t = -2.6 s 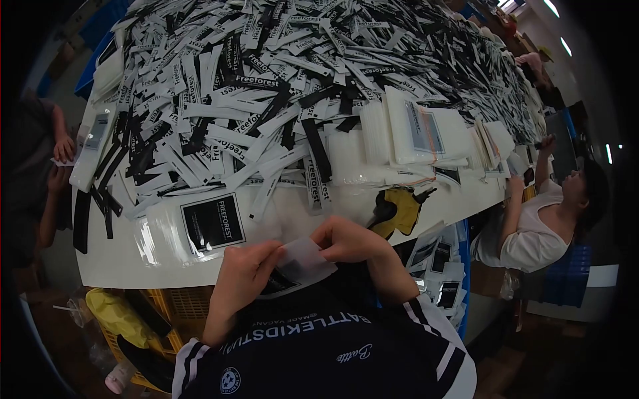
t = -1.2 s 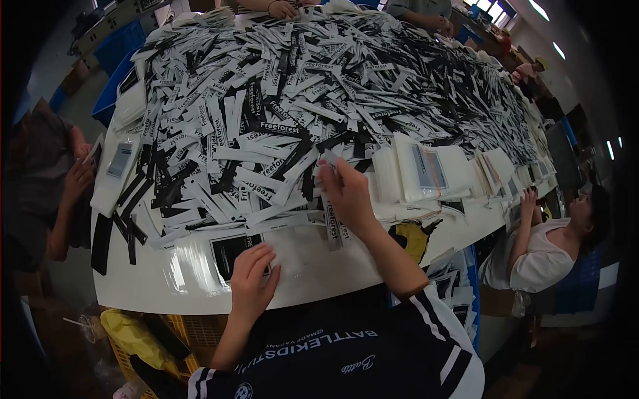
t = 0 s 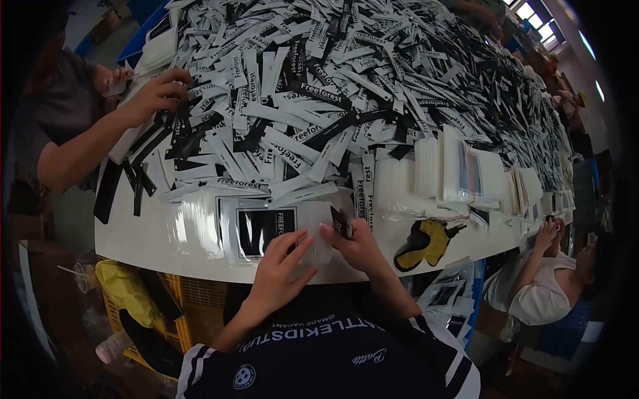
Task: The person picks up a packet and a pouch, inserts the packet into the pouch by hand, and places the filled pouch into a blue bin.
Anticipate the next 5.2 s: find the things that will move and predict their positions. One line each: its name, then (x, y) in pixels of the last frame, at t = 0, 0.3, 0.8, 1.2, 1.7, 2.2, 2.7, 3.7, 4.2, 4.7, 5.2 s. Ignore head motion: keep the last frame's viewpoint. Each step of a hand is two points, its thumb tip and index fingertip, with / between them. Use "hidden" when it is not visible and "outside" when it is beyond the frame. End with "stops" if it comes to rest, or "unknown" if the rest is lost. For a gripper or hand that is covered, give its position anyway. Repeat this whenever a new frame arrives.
clear pouch with black label: (283, 231) (283, 254) (271, 253) (295, 246) (298, 263) (297, 269) (309, 271) (316, 280) (336, 274) hidden hidden
black and white Freeforest packet: (340, 222) (328, 249) (320, 272) (350, 268) (379, 249) (367, 252) (325, 259) hidden hidden hidden hidden
left hand: (308, 269)/(310, 240) (301, 248)/(295, 251) (315, 257)/(313, 242) (308, 257)/(294, 235) (332, 275)/(319, 226) (338, 277)/(325, 231) (302, 255)/(302, 250) (313, 277)/(309, 269) (325, 270)/(322, 261) (290, 247)/(278, 217) (246, 231)/(249, 224)
right hand: (323, 228)/(327, 242) (304, 260)/(313, 258) (315, 260)/(310, 233) (332, 257)/(330, 240) (365, 243)/(363, 228) (356, 249)/(338, 232) (346, 254)/(341, 236) (331, 274)/(323, 272) (351, 268)/(346, 260) (366, 217)/(370, 198) (352, 167)/(341, 150)

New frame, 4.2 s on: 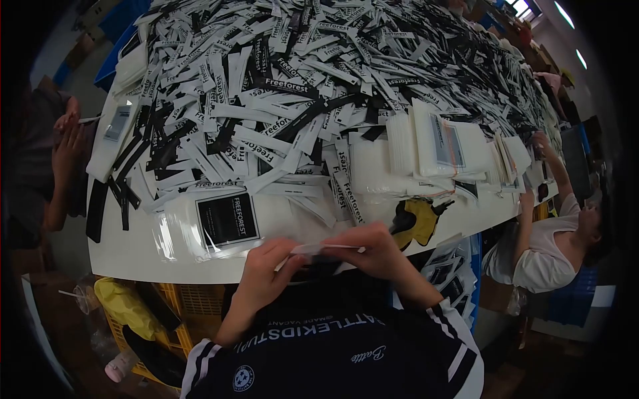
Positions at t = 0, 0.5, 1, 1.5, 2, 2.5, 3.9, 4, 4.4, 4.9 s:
clear pouch with black label: (235, 219) (235, 219) (226, 221) (213, 237) (251, 238) (249, 241) (308, 250) (307, 258) (311, 275) (313, 264)
black and white Freeforest packet: hidden hidden (305, 133) (388, 209) (375, 241) (313, 239) (355, 242) (360, 236) (312, 260) hidden
left hand: (305, 260)/(301, 251) (272, 242)/(255, 212) (225, 229)/(228, 222) (245, 240)/(246, 243) (286, 256)/(286, 259) (299, 257)/(293, 259) (329, 275)/(311, 220) (316, 263)/(298, 219) (288, 243)/(288, 239) (301, 246)/(301, 240)
right hand: (331, 254)/(326, 247) (345, 203)/(347, 183) (325, 154)/(311, 139) (378, 186)/(383, 182) (360, 229)/(355, 236) (301, 260)/(294, 246) (335, 243)/(315, 223) (345, 232)/(325, 214) (338, 250)/(327, 239) (315, 254)/(310, 251)

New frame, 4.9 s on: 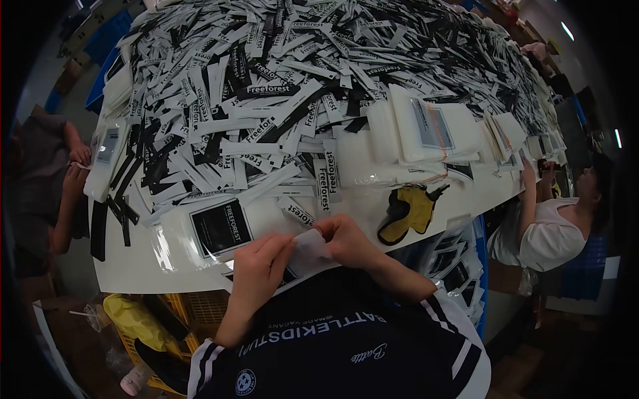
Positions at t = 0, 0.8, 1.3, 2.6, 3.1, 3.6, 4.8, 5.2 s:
clear pouch with black label: (294, 260) (295, 264) (427, 257) hidden hidden hidden hidden hidden
clear pouch with black label: (228, 226) (228, 226) (228, 226) (224, 226) (222, 224) (224, 223) (250, 239) (247, 248)
black and white Freeforest packet: (269, 90) (269, 90) (269, 90) (269, 90) (269, 90) (273, 97) (365, 235) (314, 229)
left hand: (290, 244)/(289, 238) (293, 247)/(289, 248) (290, 237)/(297, 239) (285, 243)/(279, 223) (270, 240)/(262, 219) (256, 234)/(252, 229) (292, 244)/(291, 248) (295, 257)/(282, 266)
right hand: (306, 252)/(301, 249) (306, 252)/(303, 245) (438, 242)/(437, 228) (276, 201)/(267, 191) (292, 142)/(288, 142) (298, 135)/(280, 129) (346, 224)/(349, 232) (301, 256)/(296, 242)

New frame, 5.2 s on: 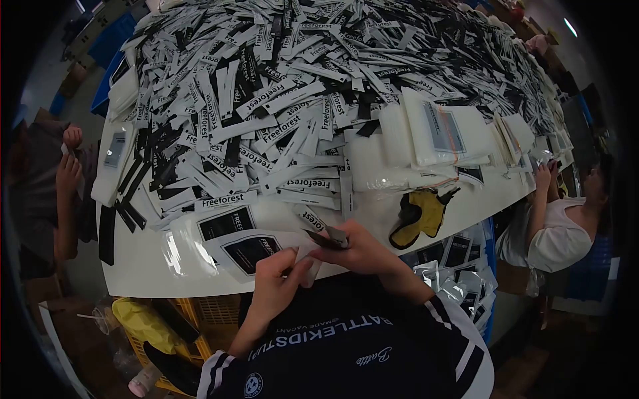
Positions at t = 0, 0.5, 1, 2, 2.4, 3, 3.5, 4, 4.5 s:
clear pouch with black label: (260, 254) (248, 236) (290, 251) (306, 260) (313, 274) (314, 272) hidden hidden hidden
clear pouch with black label: (231, 222) (231, 222) (231, 222) (231, 222) (231, 222) (231, 222) (231, 222) (224, 234) (221, 233)
black and white Freeforest packet: (329, 236) (307, 261) (396, 224) (360, 236) (324, 263) hidden hidden hidden hidden
left hand: (309, 263)/(295, 272) (283, 260)/(273, 254) (328, 270)/(303, 218) (316, 262)/(294, 217) (302, 264)/(303, 259) (307, 250)/(301, 247) (290, 248)/(279, 225) (250, 238)/(251, 228) (267, 239)/(260, 229)
right hand: (315, 262)/(309, 248) (304, 262)/(297, 234) (380, 225)/(379, 215) (334, 250)/(319, 233) (341, 261)/(329, 253) (318, 253)/(318, 247) (362, 236)/(352, 209) (297, 152)/(293, 144) (230, 142)/(219, 140)

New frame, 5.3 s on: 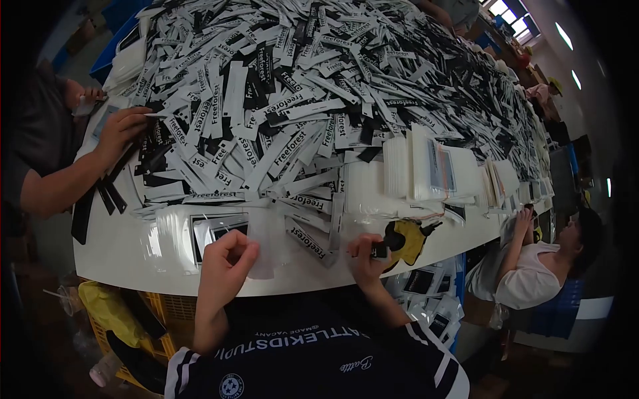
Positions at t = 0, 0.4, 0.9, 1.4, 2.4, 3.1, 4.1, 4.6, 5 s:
clear pouch with black label: (233, 239) (240, 258) (226, 251) (267, 268) (299, 288) (294, 289) hidden hidden hidden
clear pouch with black label: hidden (227, 244) (227, 244) (227, 244) (227, 244) (227, 244) (224, 237) (221, 239) (246, 241)
black and white Freeforest packet: (378, 250) (308, 238) (290, 272) (362, 266) (305, 273) hidden hidden hidden hidden
black and white Freeforest packet: hidden hidden hidden hidden hidden hidden hidden (364, 158) (377, 264)
left hand: (257, 245)/(249, 256) (296, 265)/(284, 266) (279, 261)/(270, 261) (320, 299)/(312, 260) (280, 269)/(281, 263) (287, 267)/(280, 261) (257, 254)/(253, 246) (266, 259)/(257, 254) (257, 243)/(251, 260)
right hand: (364, 238)/(359, 241) (296, 250)/(297, 241) (284, 274)/(276, 244) (324, 281)/(323, 263) (326, 269)/(317, 259) (302, 276)/(299, 269) (289, 151)/(286, 139) (352, 135)/(357, 138) (365, 246)/(358, 254)

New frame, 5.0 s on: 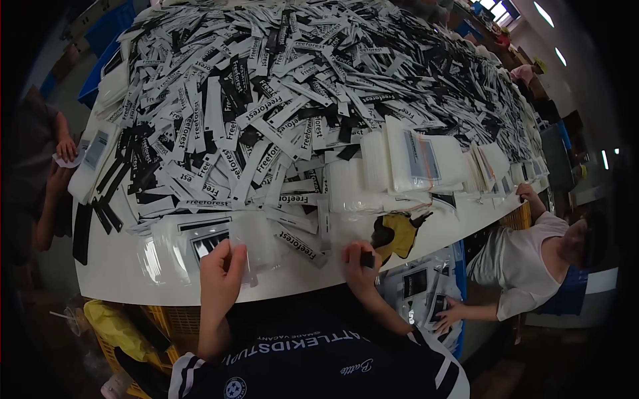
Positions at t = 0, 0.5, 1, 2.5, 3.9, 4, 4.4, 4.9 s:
clear pouch with black label: (232, 246) (229, 262) (232, 246) (287, 293) hidden hidden hidden hidden
black and white Freeforest packet: (366, 259) (293, 240) (294, 283) hidden hidden hidden hidden hidden
left hand: (244, 248)/(240, 265) (280, 272)/(262, 278) (265, 271)/(251, 263) (278, 279)/(279, 269) (253, 271)/(233, 243) (245, 270)/(228, 247) (222, 248)/(217, 261) (216, 250)/(213, 261)
right hand: (352, 243)/(347, 252) (283, 266)/(276, 259) (282, 272)/(278, 244) (318, 278)/(304, 272) (286, 208)/(279, 198) (291, 203)/(288, 197) (274, 139)/(265, 130) (304, 92)/(293, 101)

